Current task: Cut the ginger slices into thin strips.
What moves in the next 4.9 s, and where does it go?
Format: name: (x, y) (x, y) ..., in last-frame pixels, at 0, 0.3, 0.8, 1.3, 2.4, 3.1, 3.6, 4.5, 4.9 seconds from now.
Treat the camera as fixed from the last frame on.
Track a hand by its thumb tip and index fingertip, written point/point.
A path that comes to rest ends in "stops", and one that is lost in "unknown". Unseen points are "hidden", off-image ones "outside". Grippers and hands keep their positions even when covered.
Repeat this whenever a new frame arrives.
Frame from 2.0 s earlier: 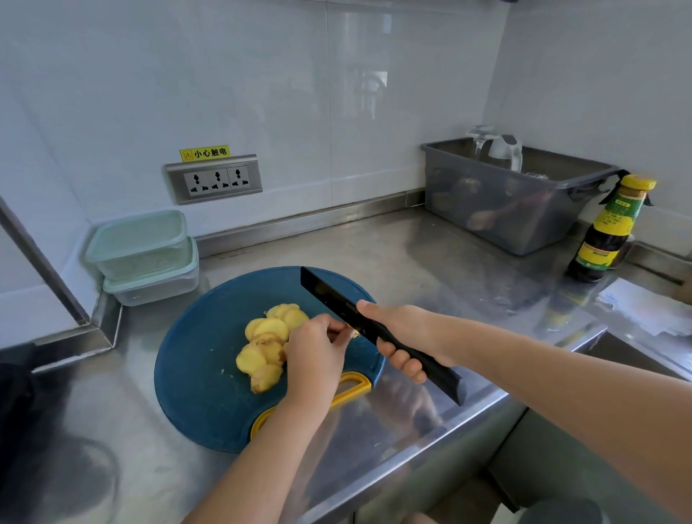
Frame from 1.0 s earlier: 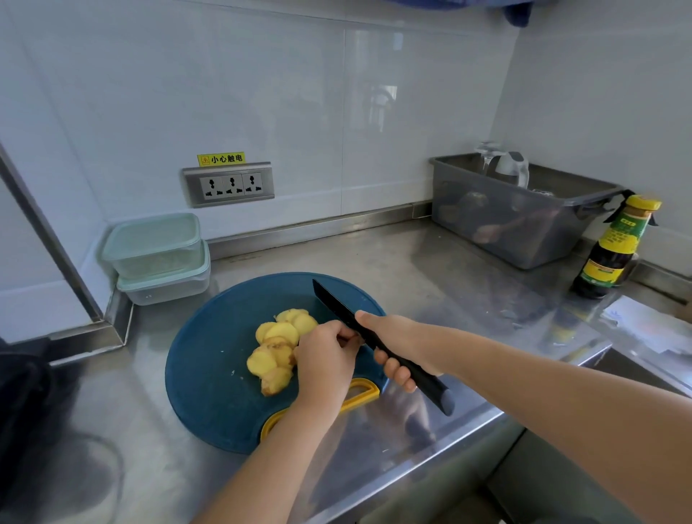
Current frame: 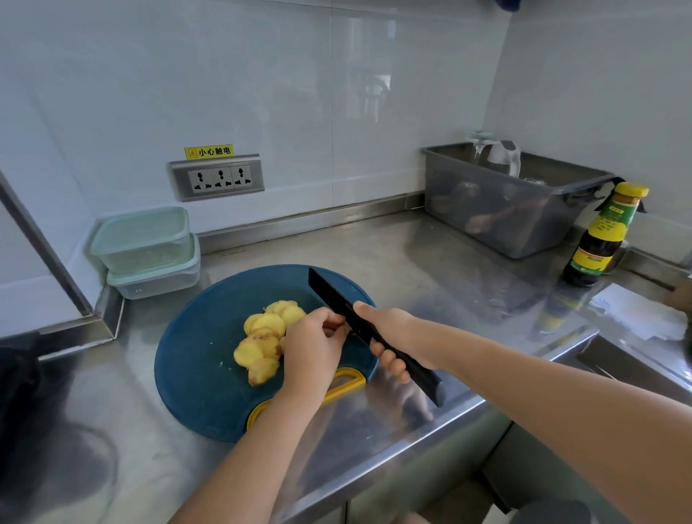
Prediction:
black kitchen knife: (371, 332) (371, 327) (370, 329) (371, 332) (368, 334) (368, 332) (371, 326) (388, 325) (388, 333)
left hand: (346, 322)/(346, 319) (345, 321)/(344, 320) (347, 319)/(344, 318) (348, 323)/(346, 320) (350, 322)/(348, 323) (348, 321)/(348, 323) (347, 320)/(348, 319) (348, 320)/(344, 309) (342, 319)/(334, 336)
right hand: (353, 307)/(379, 347) (353, 302)/(380, 343) (351, 302)/(383, 345) (350, 308)/(384, 350) (346, 309)/(379, 355) (346, 308)/(378, 349) (351, 302)/(380, 338) (369, 298)/(402, 340) (371, 305)/(399, 350)

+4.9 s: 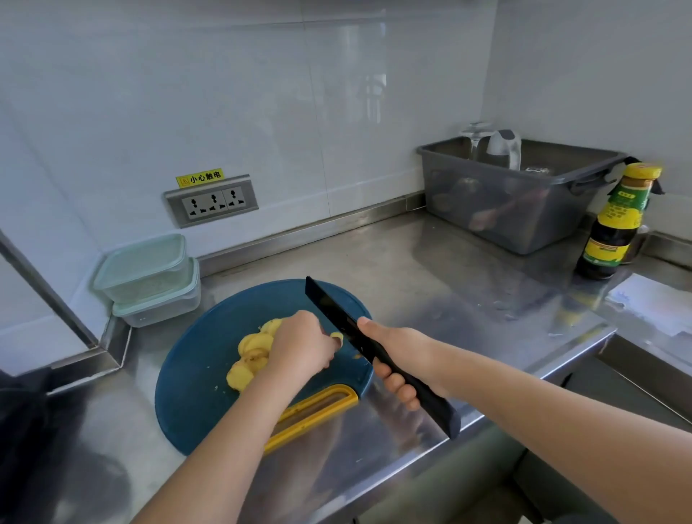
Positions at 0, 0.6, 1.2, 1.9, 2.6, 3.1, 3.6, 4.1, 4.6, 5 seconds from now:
black kitchen knife: (374, 350) (371, 351) (372, 349) (375, 361) (373, 360) (373, 360) (373, 358) (372, 357) (367, 360) (360, 366)
small ginger knob: (335, 338) hidden hidden (335, 356) (334, 354) (335, 354) hidden hidden hidden hidden
left hand: (335, 335)/(328, 353) (337, 331)/(334, 346) (331, 353)/(326, 366) (338, 351)/(338, 366) (336, 350)/(337, 364) (335, 349)/(336, 363) (337, 344)/(336, 362) (335, 348)/(335, 361) stops
right hand: (357, 321)/(386, 368) (349, 322)/(380, 364) (353, 319)/(378, 364) (352, 328)/(387, 374) (350, 328)/(384, 372) (349, 328)/(381, 374) (352, 327)/(382, 370) (349, 327)/(380, 371) (346, 329)/(374, 369) (342, 333)/(366, 379)

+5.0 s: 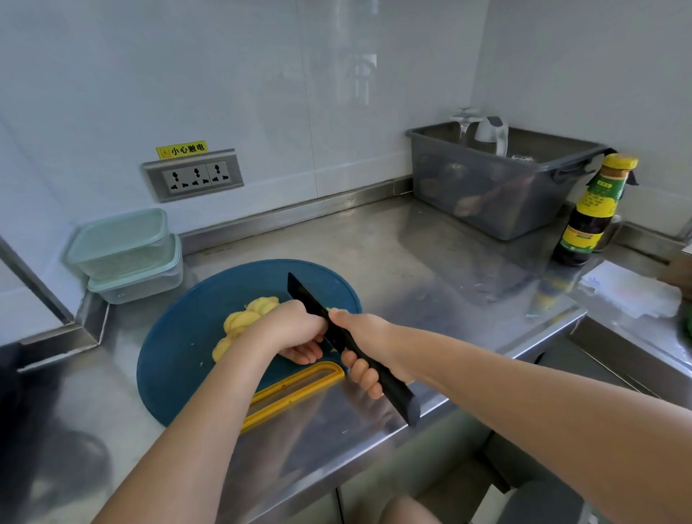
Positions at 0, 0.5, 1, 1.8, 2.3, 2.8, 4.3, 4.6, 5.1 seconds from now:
black kitchen knife: (347, 341) (360, 325) (344, 315) (392, 282) (363, 282) stops
left hand: (321, 329)/(321, 343) (295, 338)/(294, 354) (315, 342)/(352, 283) (371, 328)/(357, 284) (254, 289)/(263, 280) (240, 339)/(243, 314) (256, 370)/(251, 327) (258, 365)/(248, 327) (258, 371)/(248, 338)
right hand: (330, 310)/(353, 354) (342, 291)/(369, 337) (350, 324)/(381, 324) (384, 289)/(406, 300) (357, 292)/(384, 311) stops

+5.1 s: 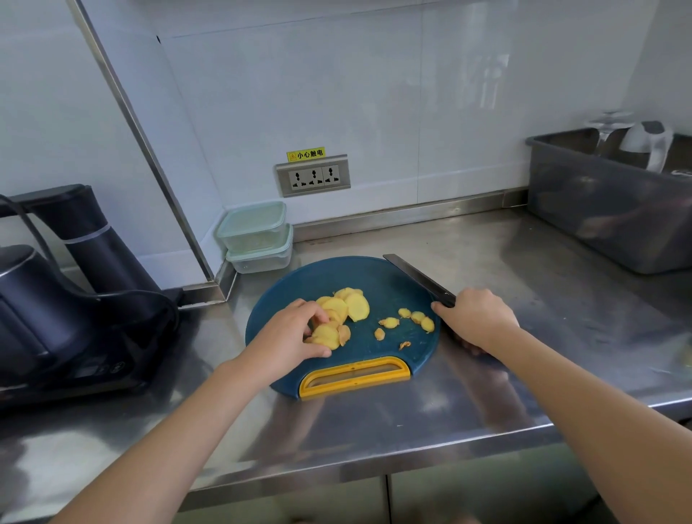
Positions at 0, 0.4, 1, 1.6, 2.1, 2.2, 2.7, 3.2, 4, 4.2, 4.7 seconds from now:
black kitchen knife: (442, 294) (442, 293) (434, 272) (333, 363) (365, 340) (360, 348) (346, 357) (346, 357) (357, 361) stops
small stack of ginger slices: (324, 336) (324, 335) (296, 329) (268, 329) (311, 336) (310, 341) (304, 336) (307, 338) (306, 340) (310, 342) (312, 343)
loose pile of ginger slices: (345, 306) (345, 306) (345, 306) (345, 306) (368, 297) (363, 301) stops
left hand: (334, 350)/(330, 320) (334, 351)/(324, 321) (317, 337)/(294, 342) (278, 309)/(274, 319) (321, 316)/(307, 338) (315, 307)/(289, 329) (314, 348)/(310, 328) (322, 349)/(324, 329) (307, 354)/(314, 326) (309, 354)/(319, 325) (323, 345)/(323, 336)
right hand: (436, 300)/(459, 327) (435, 299)/(458, 326) (414, 275)/(440, 304) (316, 333)/(338, 373) (351, 313)/(367, 353) (344, 319)/(363, 359) (330, 331)/(350, 373) (330, 331)/(349, 375) (339, 332)/(360, 374) stops

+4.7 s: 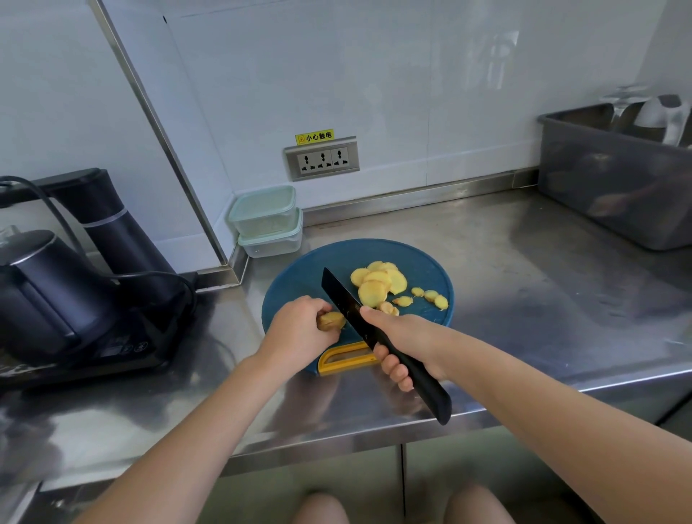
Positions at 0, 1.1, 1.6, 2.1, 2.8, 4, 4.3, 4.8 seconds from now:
black kitchen knife: (378, 338) (373, 332) (358, 334) (354, 333) (347, 335) (346, 330) (347, 328) (340, 338)
small stack of ginger slices: (331, 321) (323, 323) (325, 322) (318, 327) (318, 329) stops
left hand: (340, 324)/(339, 316) (331, 331)/(319, 294) (326, 329)/(331, 312) (324, 335)/(322, 329) (324, 333)/(321, 327) (324, 330)/(322, 323) (325, 329)/(322, 322) (321, 330)/(317, 327)
right hand: (359, 310)/(383, 351) (356, 302)/(376, 345) (342, 306)/(360, 349) (338, 307)/(363, 350) (332, 311)/(357, 355) (332, 302)/(354, 342) (331, 301)/(355, 338) (321, 313)/(345, 354)

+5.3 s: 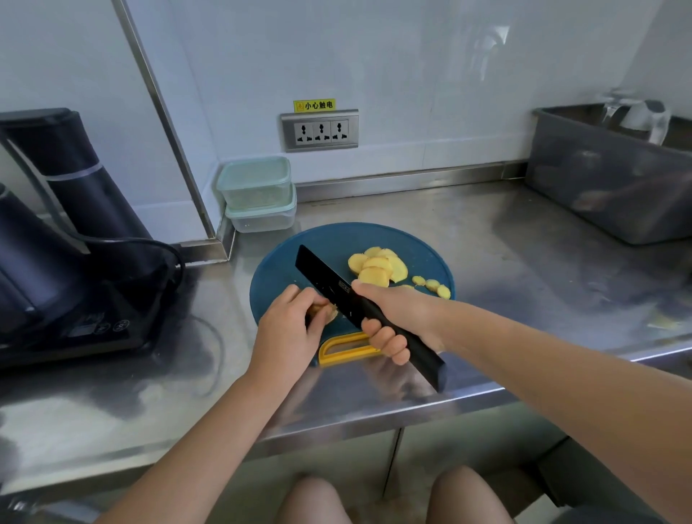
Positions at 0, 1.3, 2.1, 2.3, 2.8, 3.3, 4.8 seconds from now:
black kitchen knife: (364, 311) (357, 305) (351, 311) (345, 315) (356, 314) (357, 308) (327, 300)
right hand: (349, 283)/(374, 323) (342, 276)/(365, 318) (332, 282)/(360, 325) (328, 287)/(352, 331) (346, 283)/(362, 325) (339, 278)/(367, 318) (310, 274)/(338, 315)

